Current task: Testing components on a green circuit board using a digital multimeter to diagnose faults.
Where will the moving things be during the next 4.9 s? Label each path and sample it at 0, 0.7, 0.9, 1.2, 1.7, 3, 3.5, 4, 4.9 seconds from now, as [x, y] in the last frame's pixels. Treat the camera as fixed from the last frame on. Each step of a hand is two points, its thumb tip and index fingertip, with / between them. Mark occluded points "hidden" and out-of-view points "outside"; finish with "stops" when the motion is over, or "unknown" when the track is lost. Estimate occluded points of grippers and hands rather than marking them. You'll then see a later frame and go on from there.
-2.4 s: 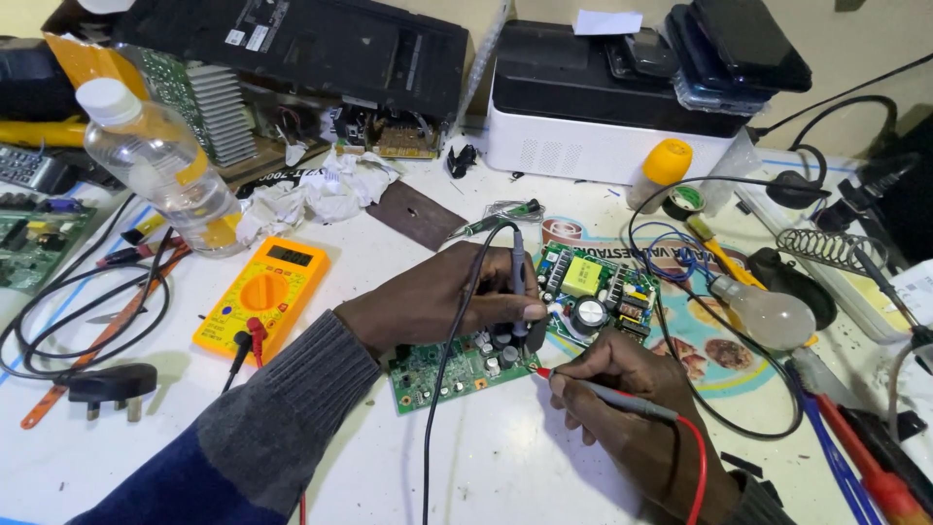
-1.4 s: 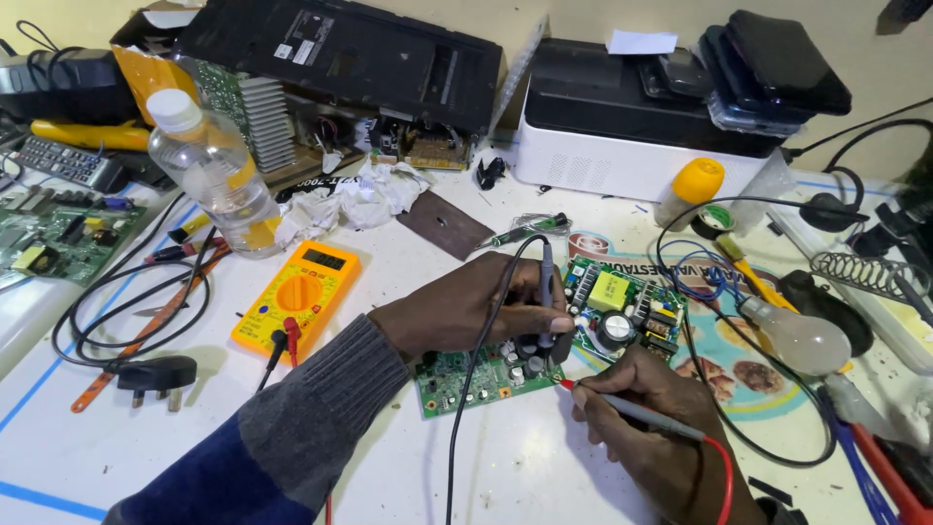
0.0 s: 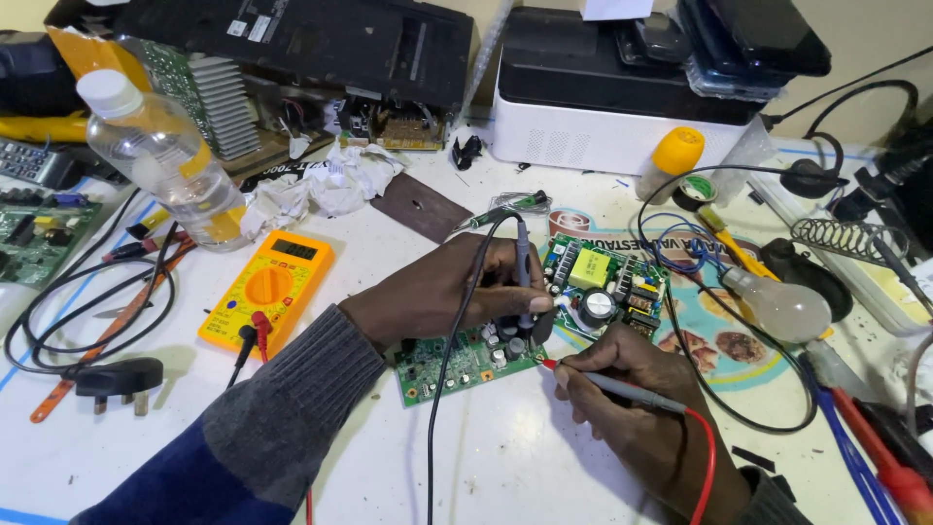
grey multimeter probe with red tip and lead: [621, 388] [596, 432] [595, 429] [594, 425] [597, 426] [592, 427] stops
right hand: [570, 371]/[573, 382] [546, 408]/[568, 397] [544, 406]/[568, 399] [544, 405]/[566, 396] [543, 402]/[563, 393] [541, 400]/[563, 402] [541, 402]/[561, 414] [538, 400]/[561, 411] [539, 404]/[565, 418]

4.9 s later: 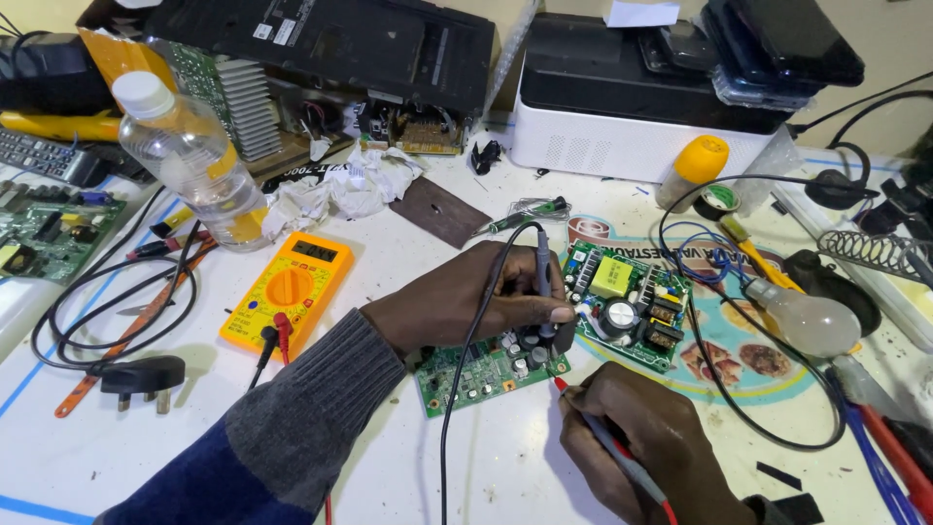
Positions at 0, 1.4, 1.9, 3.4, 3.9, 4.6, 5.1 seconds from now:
grey multimeter probe with red tip and lead: [612, 443] [610, 445] [609, 444] [610, 449] [609, 447] [660, 393] [652, 393]
right hand: [560, 414]/[588, 430] [555, 412]/[581, 421] [559, 414]/[577, 419] [561, 418]/[582, 416] [559, 415]/[579, 413] [605, 378]/[605, 384] [596, 378]/[597, 388]

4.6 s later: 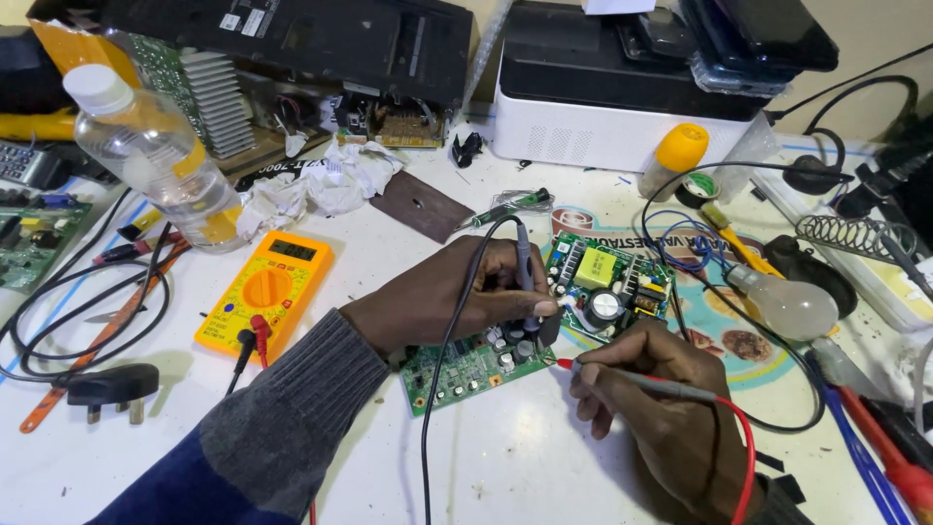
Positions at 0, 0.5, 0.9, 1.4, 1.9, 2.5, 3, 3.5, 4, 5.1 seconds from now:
grey multimeter probe with red tip and lead: [644, 382] [637, 382] [637, 385] [638, 386] [637, 385] [626, 395] [621, 354] [610, 355] stops
right hand: [589, 368]/[589, 374] [580, 369]/[582, 379] [580, 369]/[584, 379] [583, 375]/[582, 382] [582, 369]/[582, 379] [576, 381]/[563, 362] [577, 356]/[563, 383] [567, 361]/[556, 371] stops

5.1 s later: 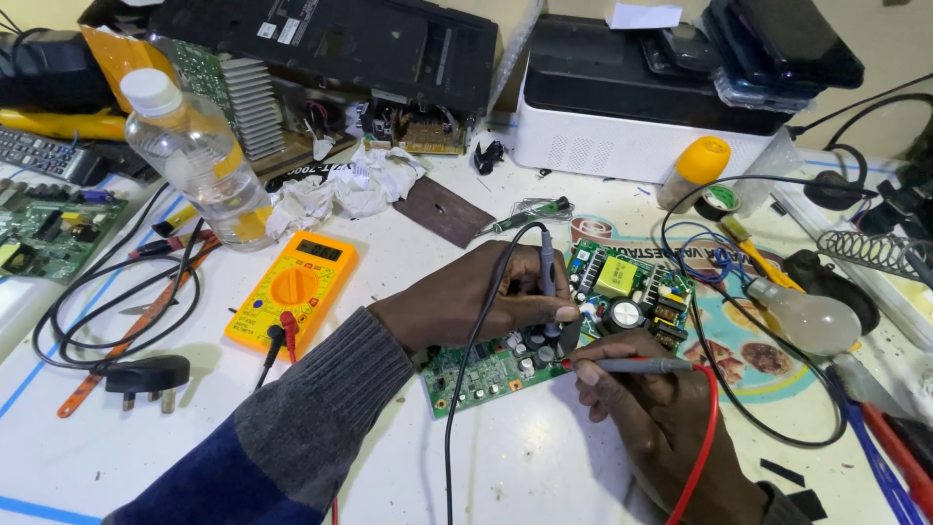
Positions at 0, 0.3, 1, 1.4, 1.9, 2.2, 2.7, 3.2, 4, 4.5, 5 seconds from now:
grey multimeter probe with red tip and lead: [633, 366] [632, 367] [648, 346] [648, 346] [647, 346] [645, 344] [642, 343] [633, 362] [624, 372] stops
right hand: [589, 368]/[576, 370] [589, 369]/[575, 368] [605, 351]/[588, 357] [606, 349]/[591, 361] [605, 350]/[589, 360] [602, 353]/[587, 361] [598, 353]/[581, 355] [592, 366]/[575, 366] [583, 375]/[570, 365] stops

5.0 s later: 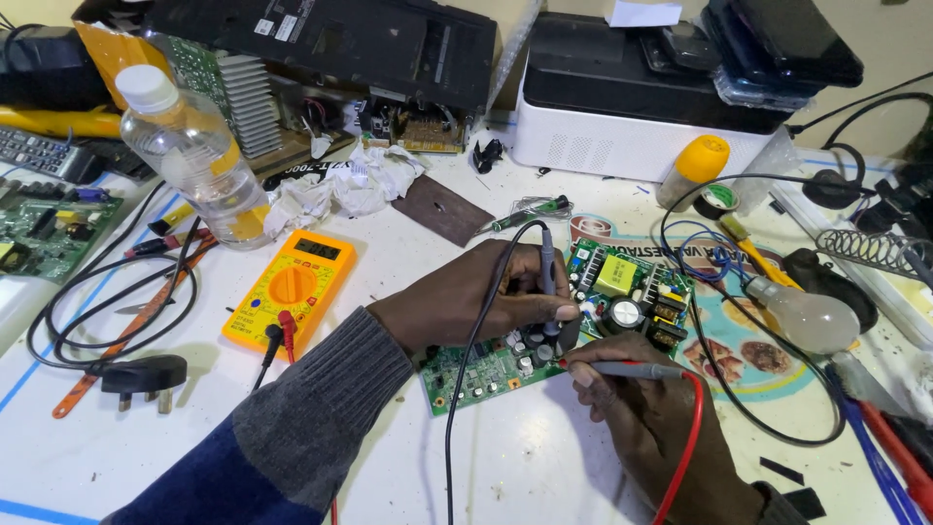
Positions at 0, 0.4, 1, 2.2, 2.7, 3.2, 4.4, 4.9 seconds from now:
grey multimeter probe with red tip and lead: [624, 369] [627, 365] [626, 362] [621, 443] [619, 441] [617, 445] [629, 440] [629, 433]
right hand: [586, 369]/[573, 368] [584, 368]/[571, 362] [587, 365]/[572, 365] [570, 408]/[599, 406] [569, 409]/[593, 405] [567, 410]/[588, 422] [578, 405]/[596, 408] [577, 401]/[595, 403]

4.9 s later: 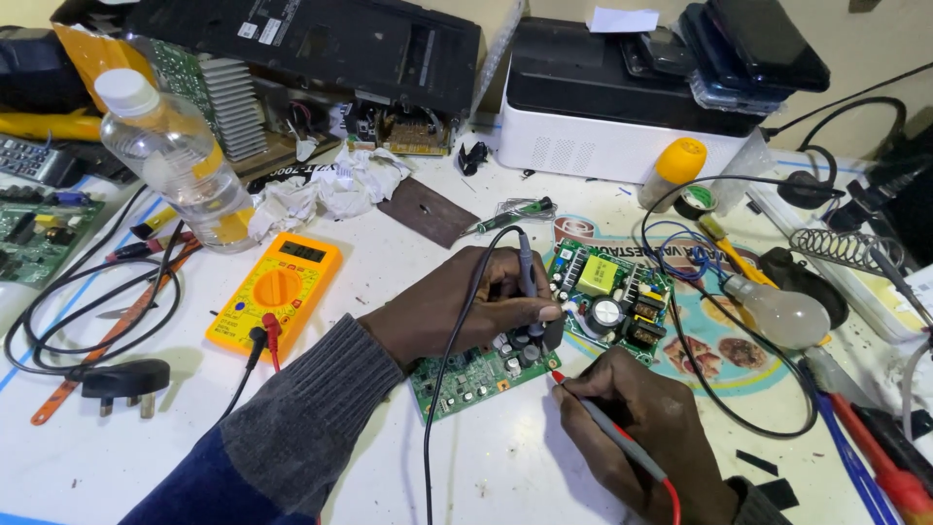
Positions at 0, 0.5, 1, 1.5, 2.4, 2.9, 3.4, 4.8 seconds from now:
grey multimeter probe with red tip and lead: [611, 429] [607, 431] [600, 446] [597, 441] [599, 443] [601, 437] [601, 442] [604, 435]

